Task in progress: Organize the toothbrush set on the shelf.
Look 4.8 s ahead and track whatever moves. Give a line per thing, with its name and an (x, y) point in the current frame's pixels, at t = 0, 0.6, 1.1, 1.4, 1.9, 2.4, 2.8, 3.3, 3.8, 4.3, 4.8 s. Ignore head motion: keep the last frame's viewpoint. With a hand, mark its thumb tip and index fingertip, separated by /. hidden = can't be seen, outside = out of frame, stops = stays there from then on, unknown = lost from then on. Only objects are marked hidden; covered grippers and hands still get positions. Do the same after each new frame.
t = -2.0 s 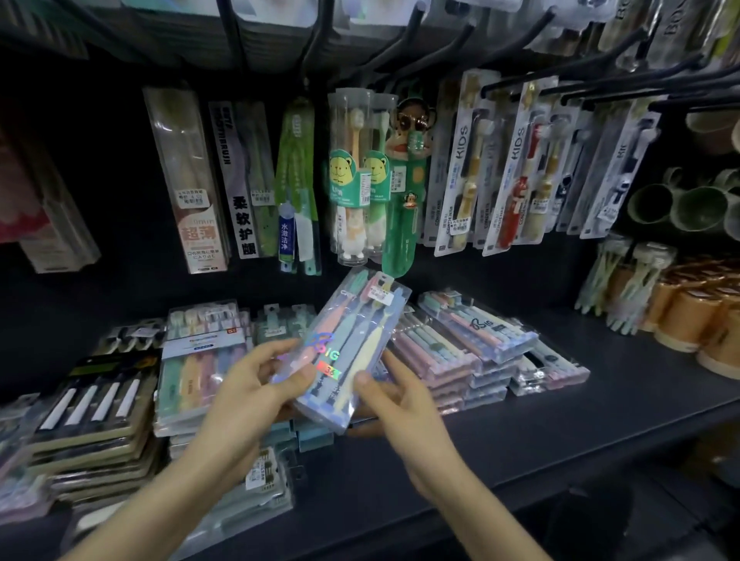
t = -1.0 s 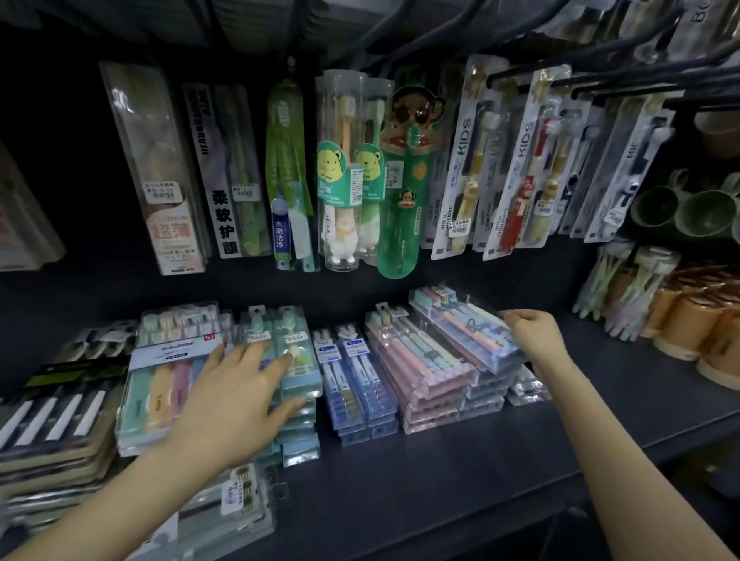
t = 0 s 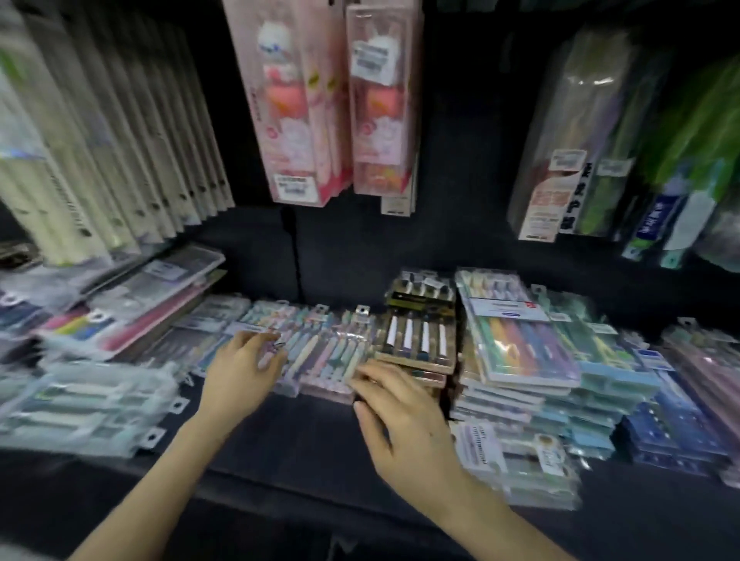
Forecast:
blue four-toothbrush pack: (303, 345) (303, 345) (286, 383) (269, 424) (253, 433) (300, 338) (512, 331) (629, 317) (668, 367) (696, 376) outside
pink four-toothbrush pack: (341, 353) (341, 353) (332, 416) (329, 449) (323, 449) (414, 421) (710, 426) (730, 377) (721, 377) (707, 357) (723, 362)
left hand: (281, 357)/(270, 342) (259, 376)/(249, 390) (286, 414)/(243, 419) (271, 464)/(228, 441) (226, 461)/(215, 432) (258, 424)/(254, 344) (474, 382)/(475, 318) (587, 346)/(598, 295) (628, 391)/(621, 332) (643, 398)/(636, 340) outside
right hand: (353, 391)/(340, 375) (305, 412)/(307, 380) (298, 448)/(316, 408) (305, 506)/(335, 454) (311, 515)/(330, 475) (490, 457)/(474, 443) outside outside outside outside outside

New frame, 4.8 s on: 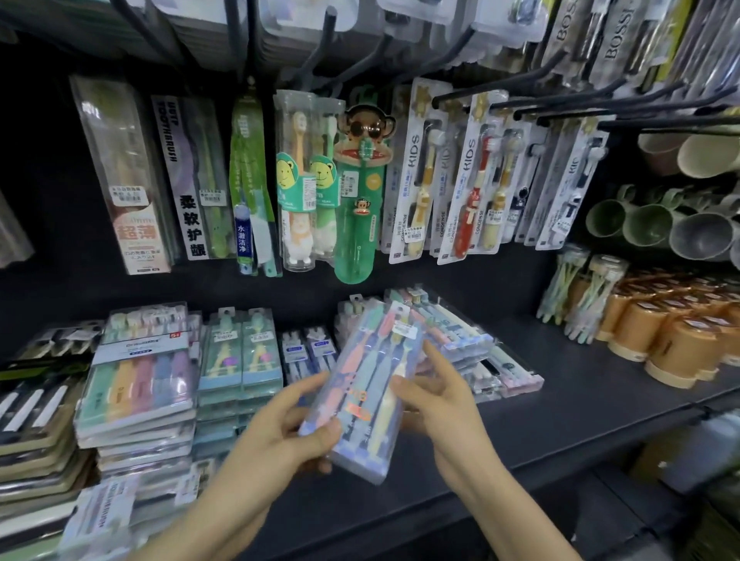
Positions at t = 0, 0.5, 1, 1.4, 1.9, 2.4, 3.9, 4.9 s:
blue four-toothbrush pack: (367, 387) (446, 323) (439, 316) stops
left hand: (344, 422)/(338, 376) (244, 377)/(226, 363) (192, 408)/(167, 388) outside outside outside outside outside
right hand: (388, 379)/(407, 335) (463, 302)/(458, 297) (438, 334)/(450, 319) (268, 442)/(279, 416) outside outside outside outside

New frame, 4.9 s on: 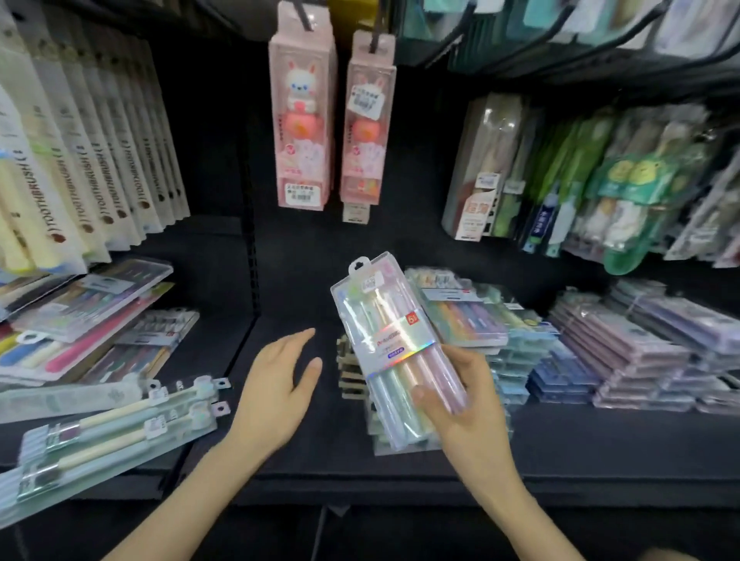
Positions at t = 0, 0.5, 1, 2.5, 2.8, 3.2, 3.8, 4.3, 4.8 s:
rainbow five-toothbrush case: (397, 350) (476, 303) (463, 297) stops
slim mint twin-toothbrush box: (116, 419) (116, 419) (116, 419) (226, 411) (213, 399) (194, 405) (235, 391) (407, 355) (530, 371)
slim mint twin-toothbrush box: (104, 460) (104, 460) (104, 460) (239, 468) (252, 462) (272, 465) (325, 469) (550, 444) (672, 457)
left hand: (318, 358)/(313, 329) (397, 335)/(382, 325) (310, 358)/(307, 342) (244, 419)/(212, 431) (226, 411)/(199, 399) (211, 407)/(177, 392) (258, 403)/(229, 353) (428, 370)/(415, 306) (563, 401)/(544, 316)
right hand: (411, 387)/(432, 351) (502, 298)/(511, 301) (414, 308)/(409, 306) (248, 415)/(306, 365) (256, 425)/(324, 367) (253, 427)/(323, 384) (306, 449)/(323, 424) (510, 412)/(524, 355) (619, 422)/(645, 365)

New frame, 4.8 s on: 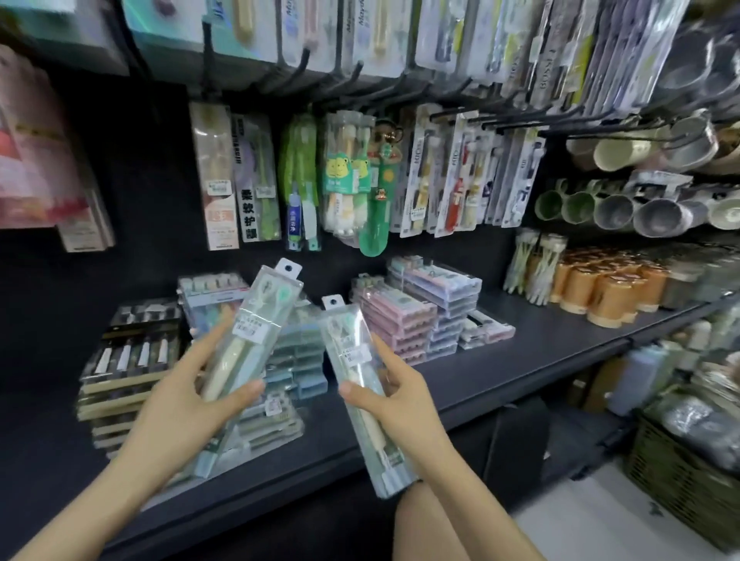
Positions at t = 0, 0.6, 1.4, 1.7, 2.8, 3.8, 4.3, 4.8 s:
slim mint twin-toothbrush box: (243, 364) (456, 256) (326, 271) (47, 330) outside (65, 400) (57, 407) (57, 407)
slim mint twin-toothbrush box: (368, 399) (554, 354) (425, 337) (219, 427) (35, 432) (40, 458) stops
stack of white, black and green toothbrush boxes: (249, 434) (249, 434) (249, 434) (249, 434) (249, 434) (209, 442) (179, 475) (135, 505)
left hand: (269, 383)/(239, 309) (459, 272)/(454, 236) (331, 292)/(311, 246) (65, 339)/(34, 291) outside (78, 428)/(40, 408) (148, 506)/(147, 424) (104, 557)/(124, 443)
right hand: (338, 384)/(365, 328) (535, 339)/(550, 324) (406, 335)/(419, 310) (189, 405)/(223, 379) outside/(48, 425) (197, 469)/(211, 402) (204, 500)/(190, 433) (157, 535)/(141, 439)

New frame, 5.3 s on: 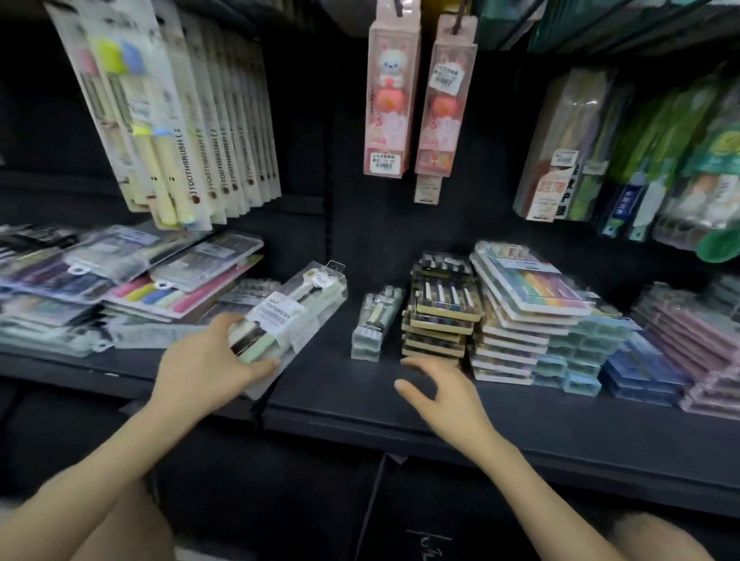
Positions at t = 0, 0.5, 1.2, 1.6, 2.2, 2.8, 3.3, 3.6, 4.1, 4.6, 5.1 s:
stack of white, black and green toothbrush boxes: (283, 324) (325, 318) (314, 318) (314, 318) (314, 318) (314, 318) (315, 315) (309, 307) stops
slim mint twin-toothbrush box: (150, 335) (150, 335) (194, 331) (203, 349) (203, 382) (262, 370) (371, 301) (363, 293) (369, 301) stops
clear case of pastel toothbrushes: (208, 259) (208, 259) (208, 259) (208, 259) (208, 259) (208, 259) (208, 259) (208, 259) (198, 268) (214, 277) (253, 325)
blue four-toothbrush pack: hidden hidden (147, 252) (147, 252) (147, 252) (147, 252) (147, 252) (147, 252) (147, 252) (144, 249) (152, 273)
left hand: (282, 354)/(246, 311) (338, 329)/(302, 328) (186, 343)/(190, 330) (197, 352)/(206, 348) (233, 370)/(242, 340) (257, 321)/(259, 315) (334, 327)/(329, 320) (306, 317)/(304, 308) (169, 286)/(156, 273) (147, 280)/(144, 265) (164, 305)/(173, 290)
right hand: (395, 379)/(397, 354) (381, 384)/(381, 397) (215, 323)/(229, 312) (242, 367)/(239, 348) (252, 361)/(272, 348) (263, 382)/(287, 343) (363, 302)/(376, 309) (347, 285)/(363, 290) (183, 252)/(198, 285) (208, 291)/(212, 289) (267, 345)/(262, 340)

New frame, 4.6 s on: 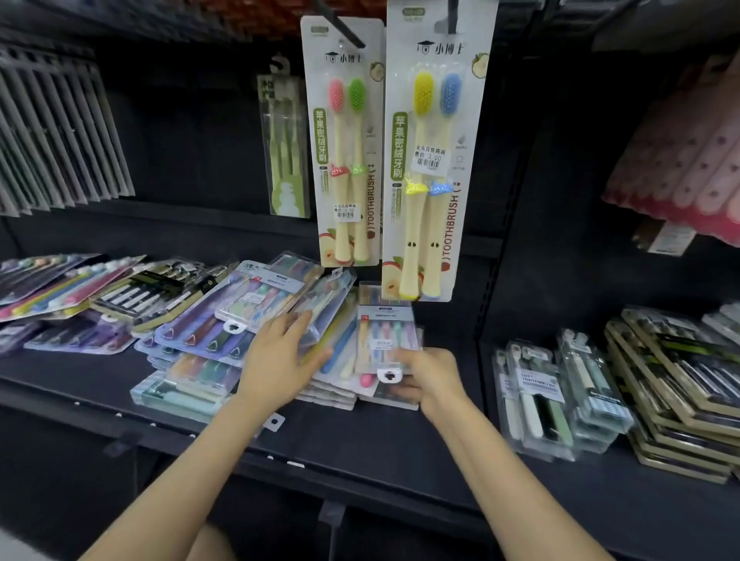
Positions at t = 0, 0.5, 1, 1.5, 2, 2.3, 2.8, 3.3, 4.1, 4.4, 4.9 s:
clear case of pastel toothbrushes: (386, 335) (470, 412) (481, 441) (488, 467) (488, 467) (488, 467) (457, 433) (428, 476) (403, 485) (398, 491) (550, 500)
blue four-toothbrush pack: (320, 307) (345, 342) (444, 412) (461, 409) (468, 393) (532, 421) (621, 507) (611, 532) (493, 474) (511, 532) (692, 538)
left hand: (330, 346)/(308, 320) (361, 383)/(356, 357) (452, 464)/(445, 430) (487, 446)/(435, 380) (470, 430)/(442, 366) (503, 422)/(457, 363) (499, 465)/(436, 393) (417, 526)/(423, 420) (380, 511)/(334, 459) (389, 521)/(345, 467) (480, 436)/(471, 364)
right hand: (392, 357)/(393, 354) (491, 441)/(489, 436) (497, 458)/(496, 458) (522, 437)/(517, 433) (504, 386)/(512, 369) (556, 401)/(557, 363) (621, 460)/(607, 418) (600, 476)/(577, 436) (485, 431)/(462, 413) (499, 468)/(480, 460) (644, 450)/(608, 439)

